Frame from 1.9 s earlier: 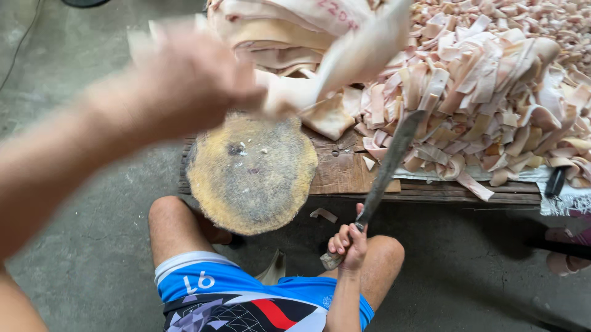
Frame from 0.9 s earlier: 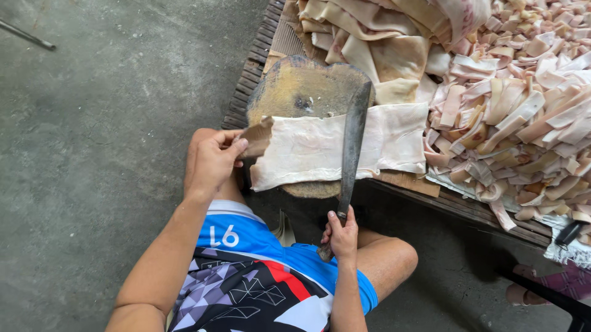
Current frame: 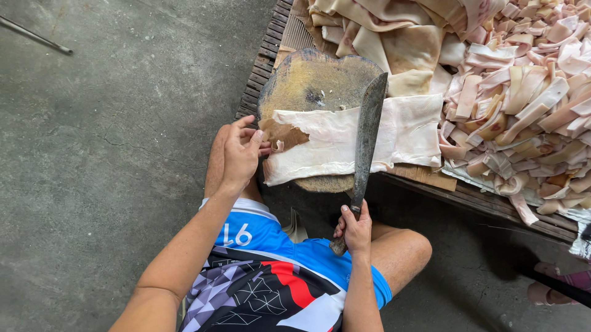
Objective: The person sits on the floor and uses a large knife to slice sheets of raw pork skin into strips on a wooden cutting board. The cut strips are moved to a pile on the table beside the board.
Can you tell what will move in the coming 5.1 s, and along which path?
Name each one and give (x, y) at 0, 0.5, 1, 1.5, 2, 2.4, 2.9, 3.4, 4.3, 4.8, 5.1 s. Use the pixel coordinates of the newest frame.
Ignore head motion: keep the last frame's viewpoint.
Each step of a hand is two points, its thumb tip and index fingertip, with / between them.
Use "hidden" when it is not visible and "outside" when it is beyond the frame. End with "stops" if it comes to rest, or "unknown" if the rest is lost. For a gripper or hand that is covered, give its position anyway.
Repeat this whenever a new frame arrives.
large machete knife: (365, 154) (363, 155) (340, 155) (325, 151) (334, 158) (380, 162) (376, 160) (379, 153) (370, 151) (351, 139) (480, 126)
pale pork skin sheet: (349, 140) (349, 140) (349, 140) (349, 140) (349, 140) (349, 140) (349, 140) (349, 140) (360, 139) (334, 136) (329, 134)
brown cardboard scrap: (283, 135) (285, 133) (321, 154) (301, 133) (304, 136) (297, 131) (308, 134) (265, 162) (189, 211) stops
left hand: (262, 132)/(258, 122) (282, 146)/(281, 141) (304, 147)/(303, 142) (279, 133)/(281, 132) (305, 53)/(305, 45) (293, 147)/(296, 124) (299, 156)/(303, 132) (167, 104)/(158, 105) (295, 140)/(302, 119) (258, 126)/(262, 117) (251, 121)/(255, 114)
right hand: (343, 206)/(349, 198) (342, 209)/(349, 196) (327, 224)/(339, 205) (318, 216)/(328, 199) (320, 224)/(327, 208) (352, 220)/(357, 207) (355, 215)/(361, 199) (355, 216)/(359, 201) (361, 204)/(375, 184) (346, 195)/(362, 171) (424, 224)/(464, 202)

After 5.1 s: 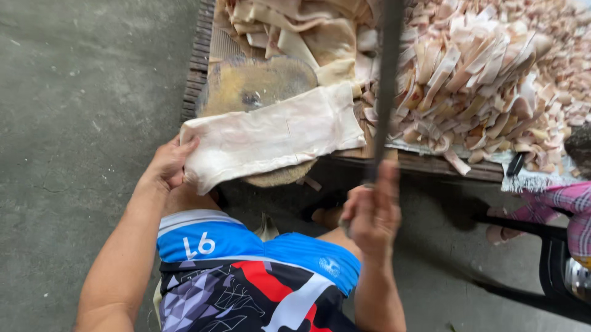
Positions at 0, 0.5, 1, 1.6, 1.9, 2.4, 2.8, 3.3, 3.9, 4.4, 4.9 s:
large machete knife: (385, 101) (309, 131) (284, 136) (293, 138) (297, 122) (390, 95) (286, 125) (270, 134) (268, 145) (333, 93) (276, 135)
pale pork skin sheet: (272, 136) (270, 125) (266, 136) (264, 141) (274, 139) (271, 133) (266, 128) (256, 142) (250, 149) (248, 145) (252, 143)
left hand: (199, 140)/(203, 133) (192, 139)/(197, 129) (191, 141)/(197, 131) (185, 140)/(190, 131) (213, 138)/(219, 128) (208, 139)/(212, 128) (207, 138)/(210, 126) (218, 136)/(222, 125) (216, 137)/(218, 123) (228, 134)/(232, 125) (234, 133)/(237, 127)
right hand: (364, 196)/(390, 168) (316, 196)/(322, 174) (294, 192)/(300, 166) (299, 195)/(304, 173) (301, 194)/(309, 171) (337, 207)/(350, 189) (299, 195)/(304, 172) (282, 195)/(288, 170) (284, 204)/(287, 179) (321, 208)/(341, 180) (288, 199)/(294, 177)

